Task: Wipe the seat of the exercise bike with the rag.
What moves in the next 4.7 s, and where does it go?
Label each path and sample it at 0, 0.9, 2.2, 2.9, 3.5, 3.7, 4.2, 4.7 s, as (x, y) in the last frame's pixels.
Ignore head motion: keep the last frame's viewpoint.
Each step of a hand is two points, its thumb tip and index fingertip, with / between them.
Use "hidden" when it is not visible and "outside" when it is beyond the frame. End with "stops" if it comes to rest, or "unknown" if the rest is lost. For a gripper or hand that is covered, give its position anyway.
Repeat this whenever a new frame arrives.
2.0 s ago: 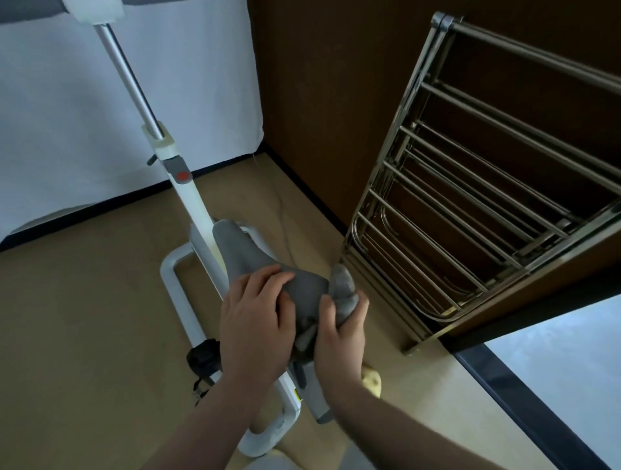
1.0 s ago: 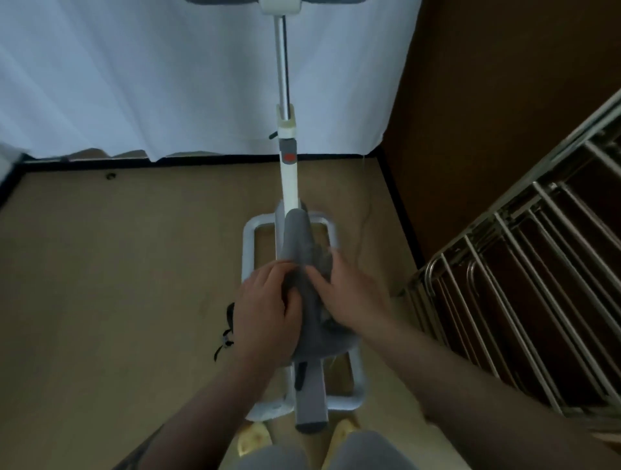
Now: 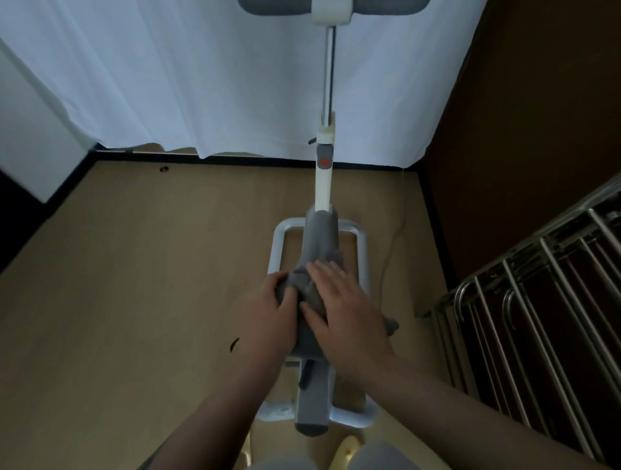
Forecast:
gray rag: (307, 281) (275, 269) (289, 287) (338, 320) (333, 328) (363, 336) (368, 323) (359, 289)
left hand: (291, 283)/(295, 273) (264, 301)/(274, 288) (266, 299)/(276, 300) (283, 304)/(306, 292) (276, 309)/(300, 294) (277, 308)/(303, 296) (306, 291)/(328, 281) (310, 290)/(330, 276)
right hand: (300, 297)/(308, 257) (258, 266)/(274, 270) (278, 304)/(273, 271) (324, 316)/(357, 308) (315, 329)/(346, 326) (353, 333)/(387, 335) (355, 320)/(390, 310) (351, 292)/(368, 273)

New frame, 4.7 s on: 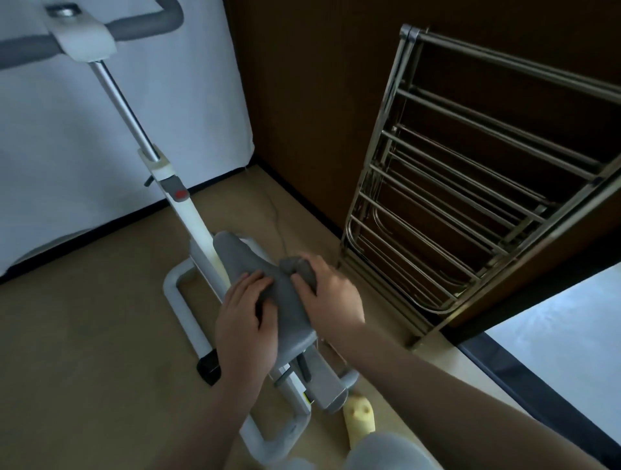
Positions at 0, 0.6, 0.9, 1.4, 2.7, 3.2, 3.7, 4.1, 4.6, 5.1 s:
gray rag: (299, 270) (275, 270) (274, 278) (275, 272) (269, 252) (220, 234) (216, 307) (226, 288) (233, 356) (219, 278)
left hand: (265, 299)/(270, 278) (249, 284)/(241, 259) (246, 285)/(241, 261) (243, 285)/(248, 262) (245, 289)/(241, 263) (244, 287)/(235, 276) (239, 317)/(237, 302) (242, 333)/(227, 322) (238, 373)/(236, 357) (251, 325)/(234, 310)
right hand: (295, 276)/(296, 254) (279, 272)/(273, 252) (275, 288)/(266, 262) (278, 278)/(267, 258) (269, 258)/(268, 253) (216, 236)/(221, 228) (212, 304)/(215, 299) (227, 294)/(210, 292) (242, 358)/(210, 357) (225, 285)/(208, 267)

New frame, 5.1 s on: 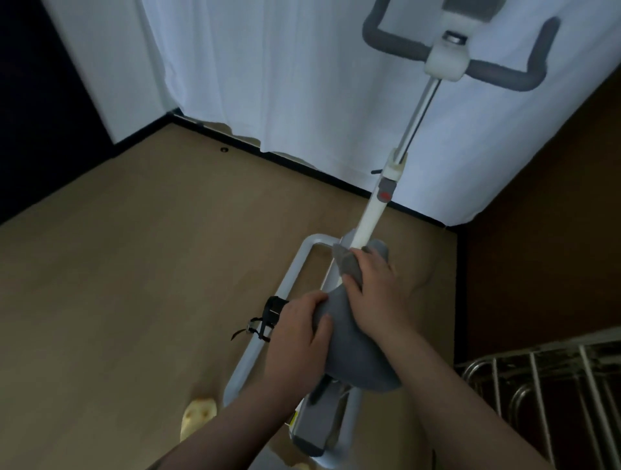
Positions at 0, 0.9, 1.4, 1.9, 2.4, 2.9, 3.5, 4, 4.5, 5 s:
gray rag: (347, 264) (369, 301) (396, 329) (407, 350) (379, 300) (352, 263) (320, 299) (323, 308) (317, 307) (354, 277)
left hand: (330, 314)/(332, 292) (328, 312)/(339, 296) (348, 314)/(363, 307) (347, 314)/(363, 307) (348, 308)/(364, 302) (339, 309)/(337, 288) (322, 325)/(317, 305) (312, 334)/(296, 323) (325, 328)/(315, 308) (341, 299)/(345, 300)
right hand: (345, 272)/(350, 250) (370, 293)/(384, 286) (397, 321)/(432, 313) (406, 340)/(420, 335) (388, 279)/(390, 283) (341, 258)/(334, 258) (309, 297)/(293, 287) (296, 305)/(293, 306) (326, 318)/(313, 304) (347, 286)/(356, 262)

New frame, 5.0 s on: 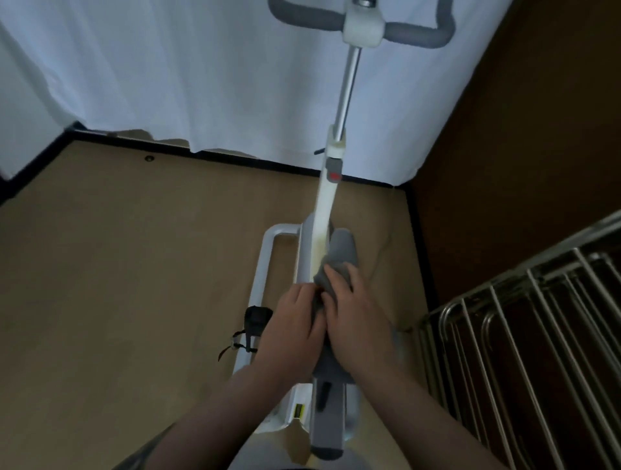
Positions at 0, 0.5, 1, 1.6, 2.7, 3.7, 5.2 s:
gray rag: (330, 276) (361, 296) (381, 315) (373, 301) (307, 290) (373, 324) (351, 286)
left hand: (323, 303)/(328, 303) (331, 313)/(334, 286) (345, 298)/(351, 271) (337, 287)/(343, 264) (313, 317)/(311, 310) (338, 318)/(347, 292) (316, 284)/(330, 281)
right hand: (326, 288)/(328, 260) (349, 309)/(363, 280) (386, 304)/(386, 301) (373, 291)/(370, 284) (309, 299)/(297, 283) (359, 337)/(392, 317) (346, 289)/(362, 256)

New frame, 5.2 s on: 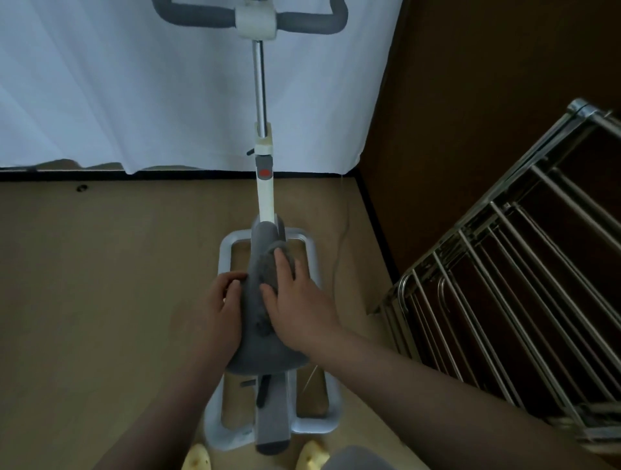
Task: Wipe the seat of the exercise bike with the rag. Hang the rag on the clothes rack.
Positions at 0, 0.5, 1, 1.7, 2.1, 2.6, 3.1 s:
gray rag: (271, 276) (286, 280) (296, 290) (618, 430) outside outside outside
left hand: (233, 281)/(249, 276) (237, 284)/(249, 274) (268, 278)/(280, 267) (575, 350)/(575, 341) outside outside outside
right hand: (264, 280)/(280, 245) (270, 284)/(305, 245) (315, 278)/(320, 269) outside outside outside outside

